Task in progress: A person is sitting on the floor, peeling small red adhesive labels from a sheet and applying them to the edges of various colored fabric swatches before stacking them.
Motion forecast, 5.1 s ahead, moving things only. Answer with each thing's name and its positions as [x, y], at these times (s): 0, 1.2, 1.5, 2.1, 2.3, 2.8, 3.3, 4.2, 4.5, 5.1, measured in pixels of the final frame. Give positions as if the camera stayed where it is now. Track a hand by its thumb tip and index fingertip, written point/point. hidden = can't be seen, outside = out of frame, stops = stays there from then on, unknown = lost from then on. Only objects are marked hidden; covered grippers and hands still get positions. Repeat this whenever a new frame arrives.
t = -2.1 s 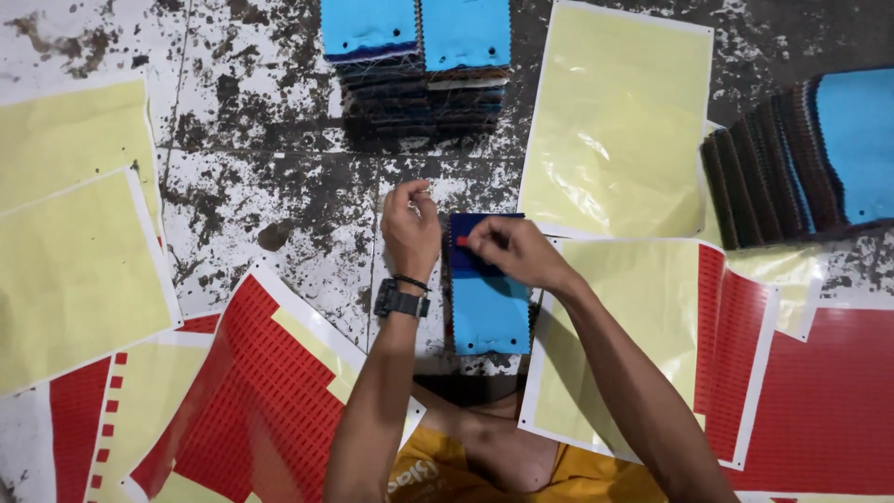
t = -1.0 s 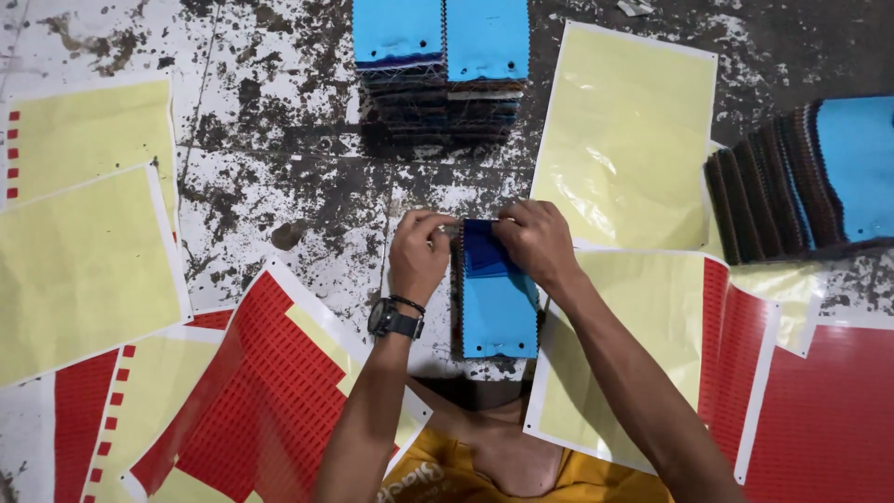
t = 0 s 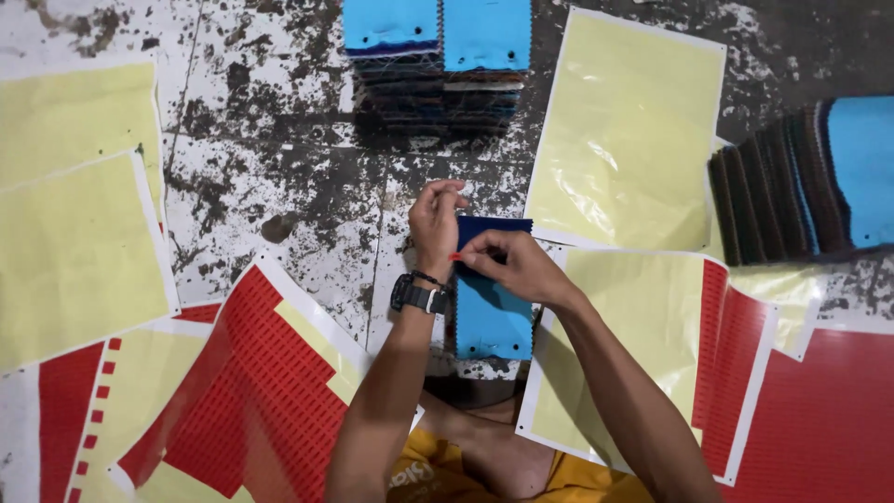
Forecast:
fabric swatch book: [493, 289] [490, 290] [487, 290] [489, 289] [490, 288] [489, 292] [470, 294] stops
half-used sheet of red labels: [645, 359] [645, 359] [645, 359] [645, 359] [645, 359] [645, 359] [652, 375] [721, 392] stops
small red label: hidden hidden hidden hidden hidden hidden hidden [707, 447] [696, 432] hidden
left hand: [452, 193]/[463, 184] [466, 228]/[457, 206] [445, 213]/[451, 202] [467, 213]/[472, 240] [467, 208]/[472, 242] [483, 223]/[483, 228] [623, 369]/[649, 362] [717, 459]/[708, 440] [692, 433]/[688, 431] [690, 428]/[690, 429]
right hand: [463, 260]/[459, 258] [491, 228]/[489, 222] [485, 227]/[495, 234] [499, 270]/[484, 231] [502, 281]/[490, 265] [487, 387]/[476, 342] [726, 439]/[733, 417] [699, 459]/[710, 455] [696, 430]/[708, 437] [690, 436]/[699, 441]

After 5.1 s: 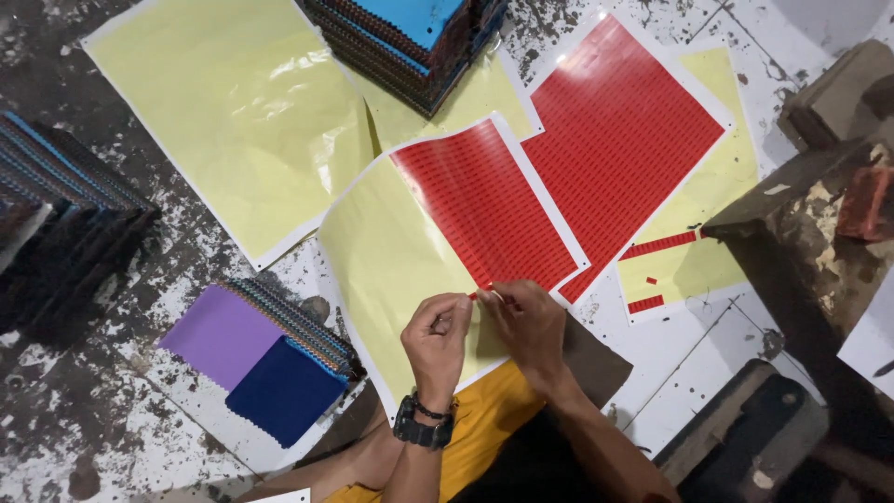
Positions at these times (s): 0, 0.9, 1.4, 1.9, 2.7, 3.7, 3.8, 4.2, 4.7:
small red label: hidden hidden hidden hidden hidden [385, 251] [381, 252] [372, 263] [356, 272]
small red label: [472, 295] [442, 262] [437, 257] [426, 252] [424, 257] [407, 258] [406, 258] [398, 269] [382, 278]
small red label: hidden [454, 271] [451, 271] [448, 271] [442, 273] [434, 271] [432, 271] [423, 279] [407, 282]
small red label: hidden hidden hidden hidden [460, 286] [449, 282] [447, 282] [439, 290] [423, 295]
small red label: hidden hidden hidden hidden hidden [423, 336] [420, 335] [413, 347] [396, 347]
left hand: [464, 301]/[466, 301] [479, 305]/[443, 266] [467, 293]/[436, 262] [462, 288]/[425, 257] [455, 288]/[421, 260] [380, 293]/[388, 259] [376, 293]/[384, 259] [368, 303]/[376, 269] [350, 306]/[361, 276]
right hand: [483, 295]/[495, 290] [475, 300]/[485, 284] [480, 282]/[486, 275] [473, 274]/[484, 267] [474, 272]/[482, 267] [461, 304]/[467, 293] [442, 353]/[454, 343] [463, 263]/[482, 256] [451, 299]/[462, 291]

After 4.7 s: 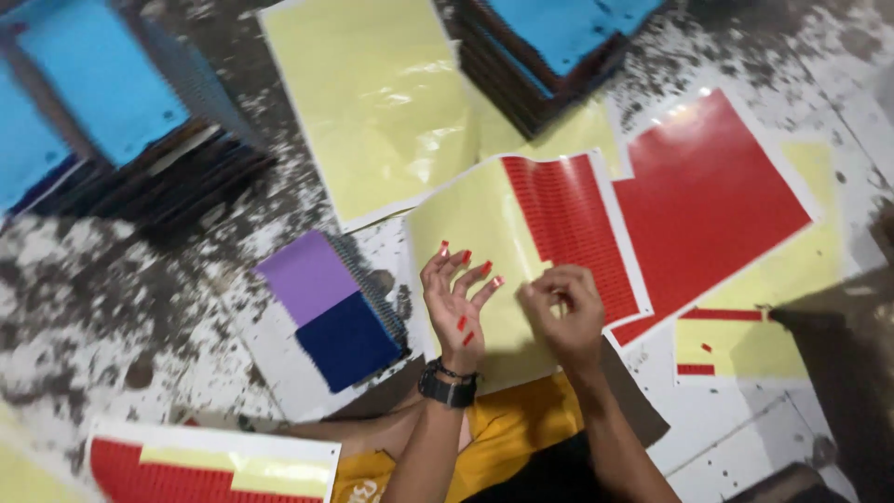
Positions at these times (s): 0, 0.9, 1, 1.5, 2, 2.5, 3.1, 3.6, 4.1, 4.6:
small red label: [486, 267] hidden hidden hidden hidden hidden [212, 304] [265, 283] [273, 267] hidden
small red label: [497, 282] [268, 354] [279, 329] [264, 269] hidden hidden hidden hidden hidden hidden
left hand: [433, 273]/[445, 252] [216, 369]/[272, 348] [217, 360]/[269, 338] [257, 305]/[262, 293] [255, 293]/[259, 280] [254, 291]/[259, 277] [221, 322]/[209, 291] [261, 297]/[257, 267] [257, 291]/[265, 277] [260, 283]/[267, 278]
right hand: [523, 292]/[535, 288] [285, 346]/[280, 347] [291, 327]/[288, 327] [268, 269]/[266, 268] [292, 268]/[292, 263] [291, 258]/[289, 256] [295, 267]/[294, 264] [278, 282]/[279, 277] [284, 265]/[288, 263] [305, 257]/[287, 244]

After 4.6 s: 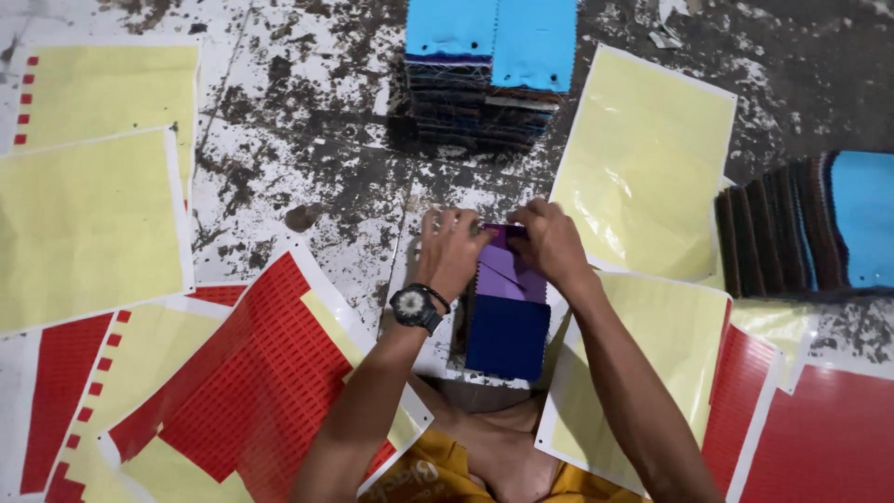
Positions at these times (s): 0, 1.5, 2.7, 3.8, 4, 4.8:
left hand: [482, 238]/[487, 237] [475, 247]/[492, 222] [465, 244]/[477, 239] [462, 240]/[479, 235] [473, 239]/[486, 236] [468, 221]/[480, 208]
right hand: [514, 243]/[510, 222] [500, 254]/[499, 252] [509, 235]/[512, 235] [502, 240]/[501, 241] [498, 238]/[497, 241] [513, 279]/[518, 269]

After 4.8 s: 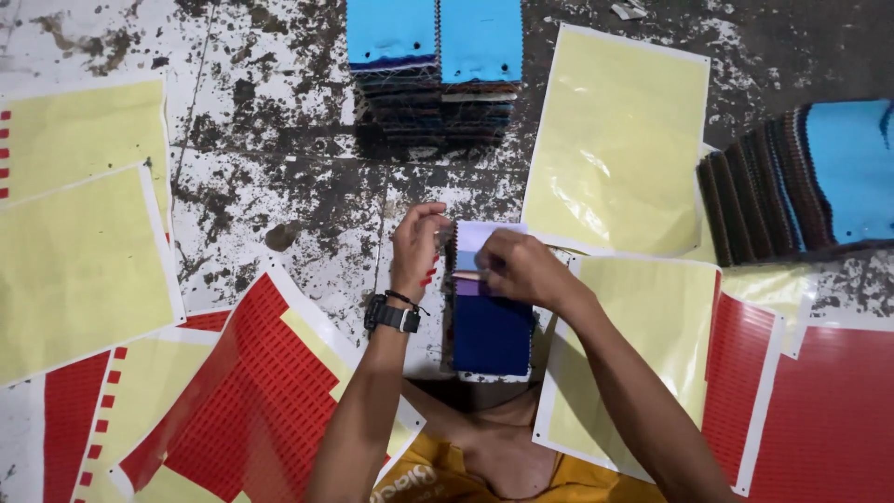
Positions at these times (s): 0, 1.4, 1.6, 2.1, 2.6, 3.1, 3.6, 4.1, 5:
small red label: [432, 271] hidden hidden [441, 267] [470, 244] [471, 241] [472, 237] hidden hidden
small red label: [426, 281] hidden hidden [437, 277] hidden hidden hidden [443, 277] [472, 233]
small red label: [436, 257] [472, 233] [470, 234] hidden hidden hidden hidden hidden hidden
left hand: [434, 223]/[446, 208] [466, 235]/[452, 217] [465, 237]/[450, 218] [439, 204]/[451, 201] [438, 209]/[439, 198] [467, 238]/[459, 218] [465, 242]/[452, 217] [446, 207]/[460, 205] [462, 238]/[458, 219]
right hand: [486, 276]/[490, 265] [482, 243]/[481, 217] [483, 237]/[484, 230] [469, 275]/[462, 267] [482, 249]/[476, 249] [475, 238]/[474, 239] [484, 237]/[481, 233] [472, 272]/[465, 264] [482, 242]/[476, 240]

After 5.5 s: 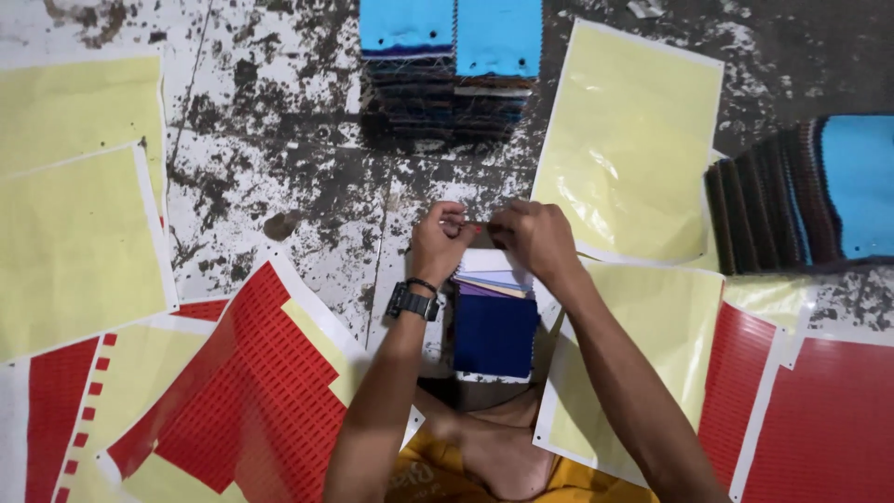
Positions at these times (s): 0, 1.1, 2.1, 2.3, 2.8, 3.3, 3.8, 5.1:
half-used sheet of red labels: [654, 380] [654, 380] [654, 380] [654, 380] [661, 391] [651, 386] [641, 386] [680, 396]
left hand: [471, 232]/[462, 215] [460, 221]/[476, 221] [466, 237]/[480, 215] [481, 240]/[486, 222] [632, 353]/[658, 344] [686, 440]/[712, 387] [673, 427]/[703, 398] [685, 395]/[675, 359]
right hand: [496, 236]/[493, 226] [497, 253]/[491, 221] [482, 371]/[488, 343] [484, 373]/[489, 345] [738, 410]/[749, 393] [728, 422]/[731, 406] [670, 407]/[689, 401] [693, 403]/[709, 398]

